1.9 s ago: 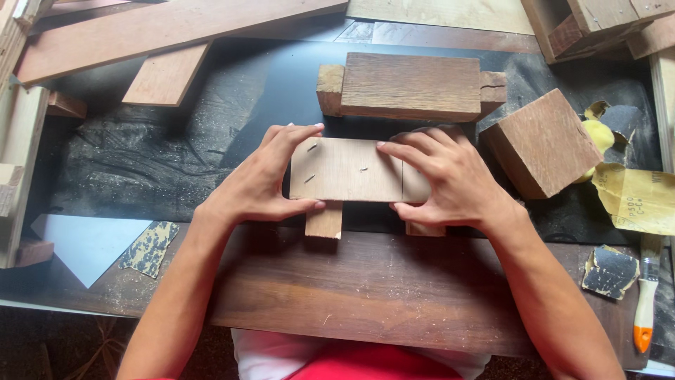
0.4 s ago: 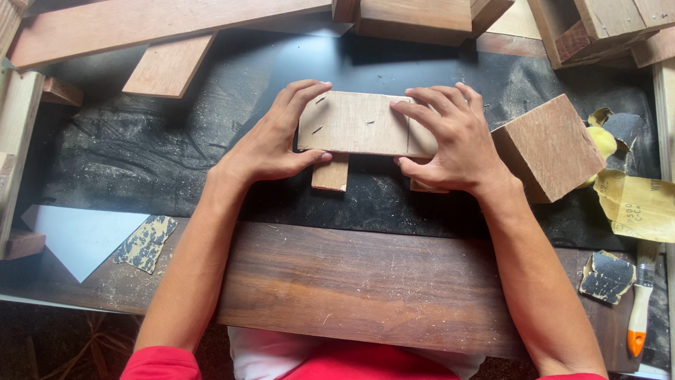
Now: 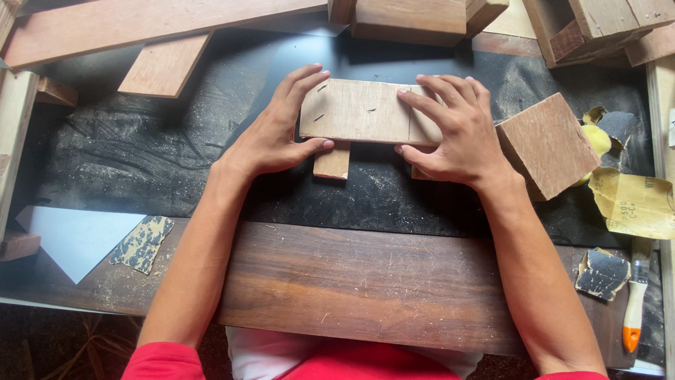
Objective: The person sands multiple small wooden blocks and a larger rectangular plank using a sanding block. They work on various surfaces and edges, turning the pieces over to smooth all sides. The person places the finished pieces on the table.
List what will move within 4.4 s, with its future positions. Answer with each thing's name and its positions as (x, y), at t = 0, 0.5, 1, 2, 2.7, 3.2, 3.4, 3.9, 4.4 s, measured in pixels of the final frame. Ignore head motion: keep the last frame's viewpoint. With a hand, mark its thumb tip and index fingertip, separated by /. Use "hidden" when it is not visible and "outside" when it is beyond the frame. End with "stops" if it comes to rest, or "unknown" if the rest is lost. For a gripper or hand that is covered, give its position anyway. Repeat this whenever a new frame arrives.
chunky reddish wooden block: (546, 146) (546, 146) (518, 123) (502, 104) stops
left hand: (332, 150)/(327, 73) (328, 147)/(314, 66) (326, 133)/(310, 48) (347, 208)/(292, 124) (337, 289)/(292, 211) (323, 306)/(276, 223) (316, 308)/(266, 225) (161, 358)/(91, 295) outside
right hand: (403, 151)/(404, 96) (509, 180)/(552, 98) (516, 161)/(517, 83) (401, 219)/(424, 149) (408, 287)/(439, 219) (404, 294)/(443, 225) (390, 293)/(421, 222) (232, 293)/(225, 214) (87, 307)/(83, 237)

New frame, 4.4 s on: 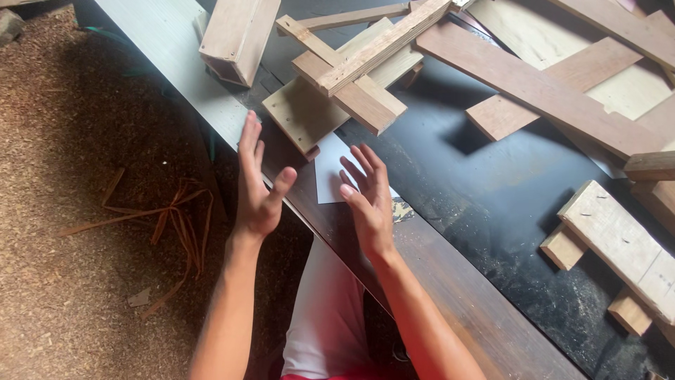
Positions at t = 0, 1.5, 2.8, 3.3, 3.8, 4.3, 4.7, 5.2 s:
pale rectangular plank with reddish feet: (340, 87) (368, 127) (382, 152) (399, 191) (412, 222) (451, 260) (537, 311) (593, 366)
frame of crossed wooden strips: (378, 50) (378, 50) (355, 56) (353, 61) (362, 39) stops
left hand: (291, 173)/(247, 114) (340, 166)/(343, 140) (327, 122)/(322, 102) (331, 139)/(327, 121) (368, 228)/(373, 201) (399, 262)/(402, 229) (473, 300)/(476, 266) (523, 348)/(522, 308)
right hand: (344, 188)/(362, 143) (369, 175)/(385, 142) (385, 210)/(401, 167) (398, 253)/(415, 206) (415, 285)/(429, 235) (446, 329)/(463, 273) (511, 377)/(532, 330) outside

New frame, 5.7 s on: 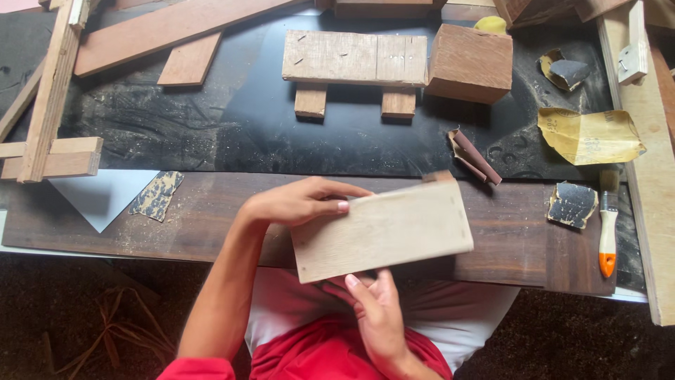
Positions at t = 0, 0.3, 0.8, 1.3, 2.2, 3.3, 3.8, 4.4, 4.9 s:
curled maroon sandpaper: (474, 156) (474, 156) (474, 156) (474, 156) (385, 213) (368, 248) (377, 235) (373, 223) (387, 224)
left hand: (350, 210)/(371, 194) (358, 210)/(377, 199) (315, 238)/(292, 192) (329, 267)/(287, 196) (343, 277)/(290, 195) (349, 249)/(348, 237) (355, 234)/(349, 228) (354, 233)/(343, 221) (361, 226)/(360, 221)
right hand: (349, 276)/(354, 247) (345, 276)/(331, 273) (486, 260)/(504, 218) (488, 201)/(494, 186) (387, 236)/(386, 212) (371, 273)/(370, 259) (362, 266)/(367, 240) (356, 252)/(364, 219) (371, 254)/(384, 219)

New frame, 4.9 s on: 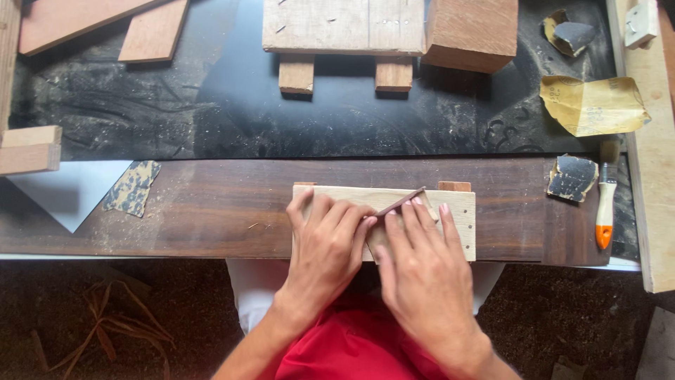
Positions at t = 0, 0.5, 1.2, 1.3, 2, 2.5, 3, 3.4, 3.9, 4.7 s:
curled maroon sandpaper: (399, 216) (395, 213) (403, 202) (407, 200) (424, 214) (359, 229) (354, 201) (440, 210) (409, 207) (310, 196)
left hand: (371, 219)/(369, 214) (364, 239)/(361, 231) (345, 259)/(326, 217) (340, 275)/(305, 183) (334, 265)/(301, 178) (331, 262)/(297, 178) (330, 262)/(296, 179) (334, 267)/(297, 182) (331, 265)/(295, 181) (332, 260)/(277, 181)
right hand: (383, 248)/(395, 210) (380, 260)/(375, 213) (352, 249)/(389, 192) (351, 240)/(395, 183) (356, 277)/(407, 199) (312, 308)/(347, 219) (300, 286)/(344, 193) (377, 267)/(427, 195) (340, 273)/(392, 193) (299, 284)/(294, 204)

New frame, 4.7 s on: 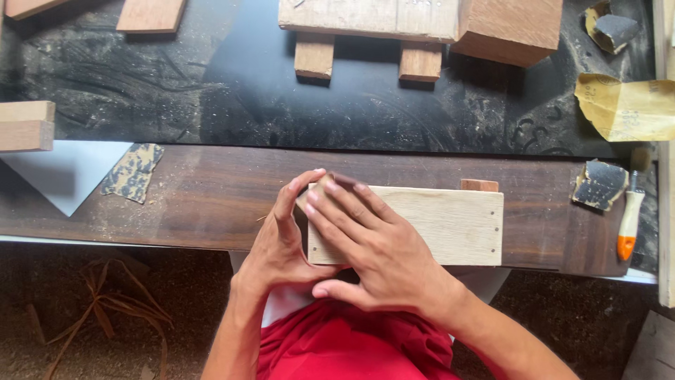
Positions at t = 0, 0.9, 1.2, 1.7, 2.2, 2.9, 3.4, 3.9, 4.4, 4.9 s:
curled maroon sandpaper: (330, 196) (341, 228) (343, 227) (342, 232) (364, 227) (343, 228) (352, 207) (413, 199) (373, 207) (430, 196)
right hand: (316, 293)/(312, 206) (341, 287)/(314, 249) (343, 288)/(315, 252) (342, 289)/(314, 254) (360, 274)/(334, 237) (342, 290)/(319, 234) (346, 279)/(327, 223) (388, 284)/(378, 208) (355, 290)/(344, 211) (385, 283)/(398, 193)

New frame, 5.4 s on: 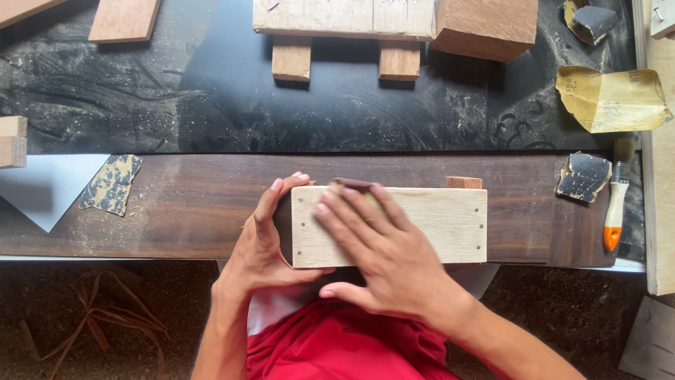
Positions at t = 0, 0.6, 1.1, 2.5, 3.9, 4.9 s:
pale rectangular plank with reddish feet: (389, 226) (389, 225) (388, 224) (390, 217) (397, 207) (400, 204)
curled maroon sandpaper: (350, 204) (391, 190) (384, 212) (344, 193) (440, 161) (379, 163)
left hand: (327, 269)/(276, 183) (327, 269)/(282, 182) (328, 270)/(281, 183) (332, 270)/(281, 167) (336, 251)/(290, 153) (337, 244)/(290, 147)
right hand: (321, 293)/(325, 202) (336, 280)/(362, 184) (346, 295)/(360, 207) (294, 271)/(321, 190) (372, 204)/(418, 145) (318, 228)/(354, 156)

